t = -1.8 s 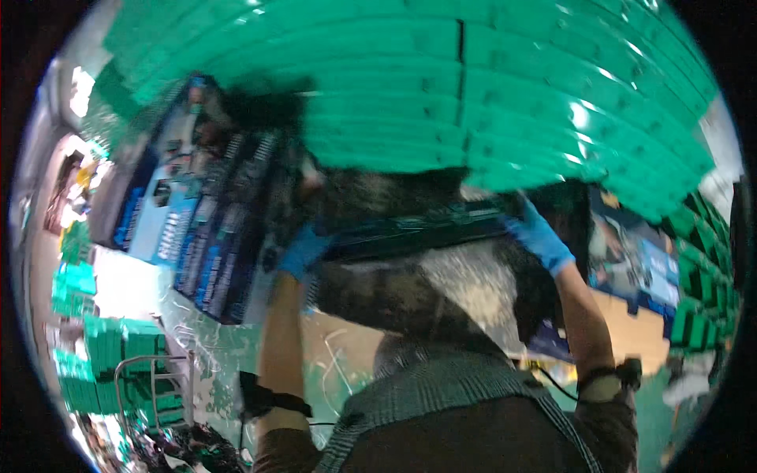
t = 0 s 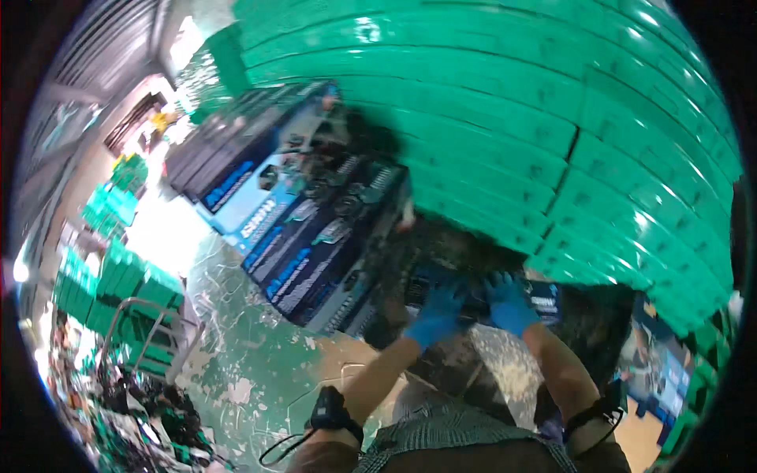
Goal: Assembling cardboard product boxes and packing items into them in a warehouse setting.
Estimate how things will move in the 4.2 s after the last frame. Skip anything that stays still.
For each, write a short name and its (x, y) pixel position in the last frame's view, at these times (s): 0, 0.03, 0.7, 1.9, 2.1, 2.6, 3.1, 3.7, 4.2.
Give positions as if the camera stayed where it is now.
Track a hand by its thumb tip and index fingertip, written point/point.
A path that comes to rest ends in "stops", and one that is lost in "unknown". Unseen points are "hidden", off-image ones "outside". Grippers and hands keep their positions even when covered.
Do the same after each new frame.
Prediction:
blue Maxflu cardboard box: (479, 298) (481, 299) (295, 205) (278, 184) stops
blue Maxflu cardboard box: (651, 378) (651, 378) hidden (606, 329) (599, 280) (536, 290) (524, 279) (522, 282) (520, 286)
left hand: (466, 322)/(461, 285) (464, 326)/(459, 292) (276, 289)/(251, 277) (519, 240)/(525, 243) (411, 218)/(412, 204) (437, 254)/(433, 237) (468, 261)/(459, 236) (482, 277)/(483, 241) (502, 358)/(513, 343)
right hand: (487, 305)/(486, 275) (486, 307)/(486, 277) (323, 171)/(289, 132) (639, 312)/(663, 299) (666, 245)/(684, 242) (619, 308)/(613, 289) (574, 287)/(592, 264) (569, 291)/(585, 277) (654, 168)/(660, 161)

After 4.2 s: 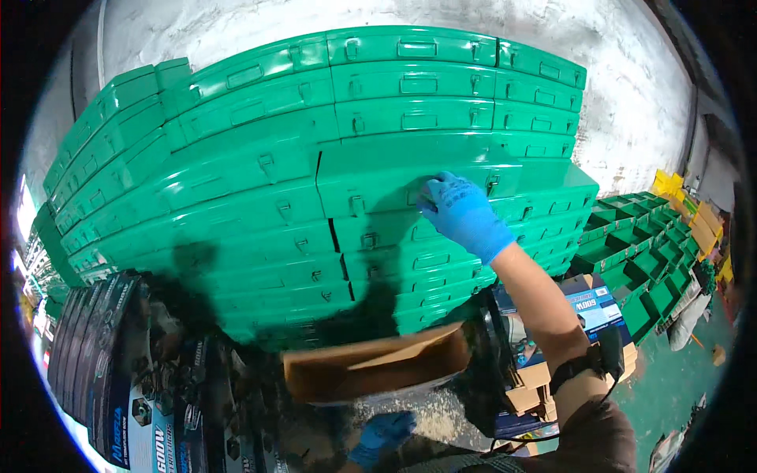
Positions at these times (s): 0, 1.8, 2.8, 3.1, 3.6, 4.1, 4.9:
blue Maxflu cardboard box: (376, 367) (369, 358) (371, 373) (389, 375) (384, 375) (375, 373) (247, 431)
green metal tool case: (414, 177) (366, 371) hidden hidden hidden hidden hidden
left hand: (406, 428)/(408, 409) (318, 354)/(301, 346) (335, 393)/(331, 372) (346, 411)/(333, 371) (373, 403)/(359, 359) (379, 395)/(357, 356) outside
right hand: (427, 202)/(432, 189) (453, 332)/(442, 327) (433, 376)/(426, 355) (432, 390)/(427, 361) (394, 394)/(382, 384) (394, 385)/(391, 379) (290, 411)/(210, 380)

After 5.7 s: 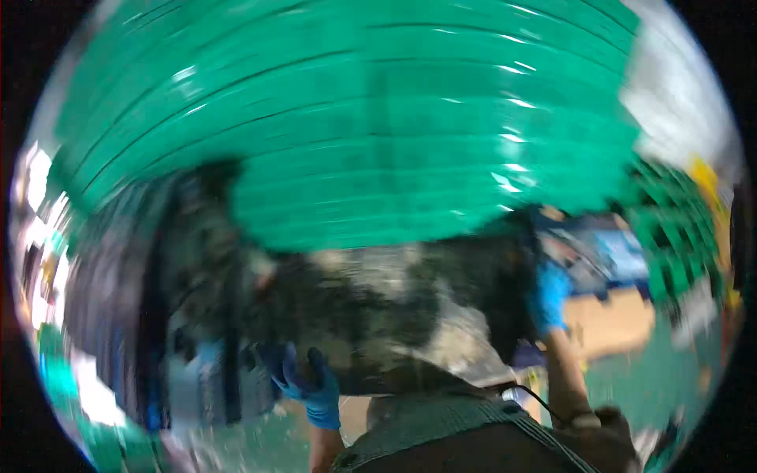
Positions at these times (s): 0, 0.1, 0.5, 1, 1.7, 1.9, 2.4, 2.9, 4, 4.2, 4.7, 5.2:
blue Maxflu cardboard box: (594, 272) (594, 275) (537, 292) (444, 294) (445, 267) (444, 259) (440, 244) (440, 237) (390, 272) (373, 273) (370, 288) (455, 264)
green metal tool case: (610, 129) (610, 129) (610, 129) (610, 129) (610, 129) (610, 129) (610, 129) (610, 129) (599, 121) (592, 117) (618, 156) (623, 214)
left hand: (312, 357)/(286, 350) (379, 328)/(368, 312) (426, 253)/(436, 251) (291, 307)/(281, 282) (335, 299)/(334, 283) (341, 285)/(335, 273) (368, 247)/(341, 222) (372, 245)/(358, 230) (424, 325)/(424, 306) (385, 304)/(380, 281) (372, 321)/(361, 302) (452, 292)/(452, 282)
right hand: (534, 280)/(540, 264) (540, 275)/(545, 263) (546, 279)/(561, 241) (527, 202)/(523, 177) (542, 249)/(532, 226) (533, 242)/(531, 213) (499, 239)/(503, 211) (495, 216)/(492, 206) (597, 161)/(606, 141) (594, 159)/(605, 141) (617, 160)/(623, 157) (667, 197)/(669, 198)

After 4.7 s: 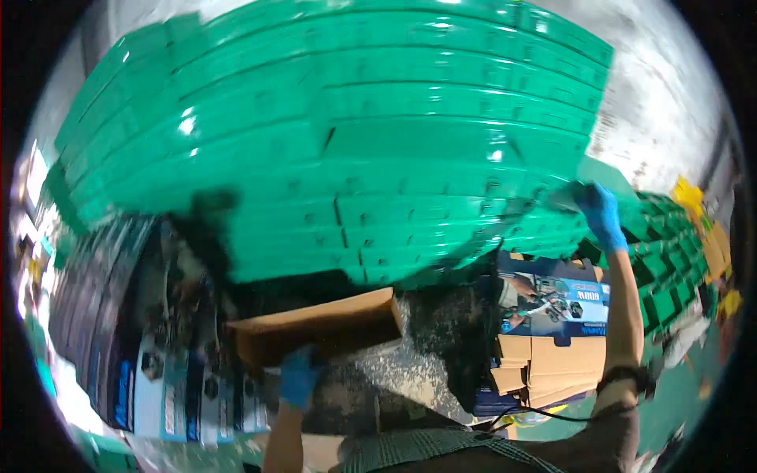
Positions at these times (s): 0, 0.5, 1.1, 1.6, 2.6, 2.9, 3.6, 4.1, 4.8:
blue Maxflu cardboard box: (317, 331) (397, 312) (404, 348) (338, 323) (329, 336) (349, 330) (345, 327) (347, 328) (332, 336)
green metal tool case: (580, 195) (579, 258) (357, 296) (343, 321) (354, 331) hidden hidden hidden hidden
left hand: (325, 361)/(315, 343) (403, 338)/(403, 328) (377, 356)/(388, 342) (354, 353)/(367, 334) (280, 306)/(283, 304) (302, 345)/(304, 320) (309, 352)/(302, 320) (352, 358)/(335, 309) (357, 338)/(338, 307)
right hand: (579, 200)/(586, 195) (628, 236)/(631, 236) (401, 279)/(420, 269) (352, 322)/(343, 311) (441, 307)/(431, 298) (422, 311)/(414, 292) (406, 336)/(404, 309) (366, 349)/(360, 336) (366, 323)/(354, 295)

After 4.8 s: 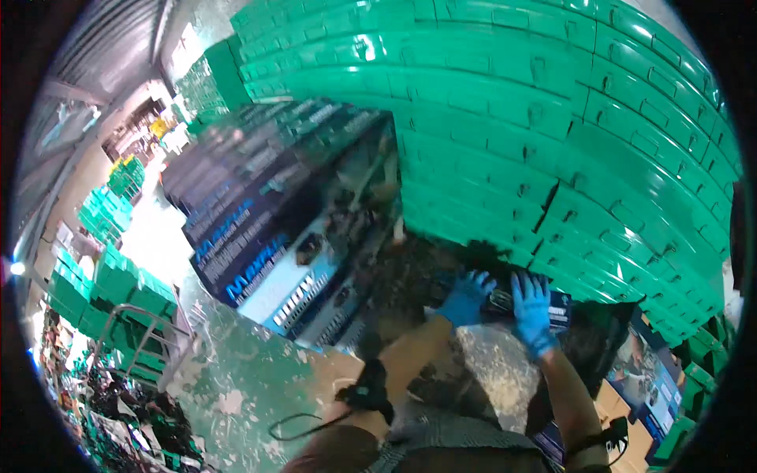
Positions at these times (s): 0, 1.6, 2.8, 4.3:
blue Maxflu cardboard box: (503, 302) (411, 267) stops
blue Maxflu cardboard box: (639, 390) (657, 406) (562, 299) (565, 324)
left hand: (496, 317)/(500, 280) (595, 322)/(593, 337) (396, 274)/(392, 256) (490, 327)/(506, 273)
right hand: (513, 308)/(520, 278) (583, 368)/(616, 355) (627, 280)/(644, 269) (598, 324)/(608, 308)

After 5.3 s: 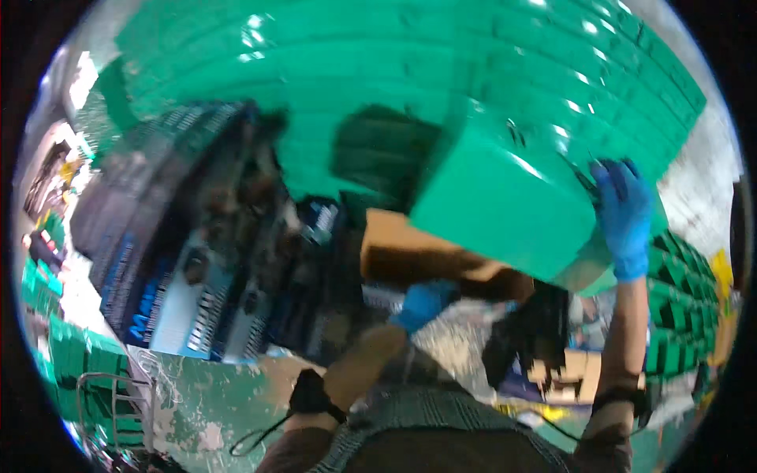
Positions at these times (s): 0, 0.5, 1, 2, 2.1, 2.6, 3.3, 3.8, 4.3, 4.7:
blue Maxflu cardboard box: (432, 266) (463, 277) (490, 266) (471, 279) (469, 278) (467, 279) (461, 277) (400, 273) (116, 354) (102, 353)
green metal tool case: (526, 207) (434, 273) (441, 282) hidden hidden hidden hidden hidden hidden hidden
left hand: (454, 300)/(453, 289) (440, 307)/(454, 303) (368, 241)/(352, 222) (391, 301)/(401, 259) (393, 299)/(402, 257) (413, 315)/(425, 259) (430, 308)/(436, 259) (240, 432)/(121, 413) unknown
right hand: (596, 175)/(598, 168) (443, 267)/(453, 268) (491, 308)/(496, 295) (486, 324)/(495, 296) (485, 324)/(495, 296) (446, 323)/(451, 299) (452, 312)/(450, 301) (431, 301)/(431, 245) (351, 260)/(290, 241) (466, 266)/(473, 229)

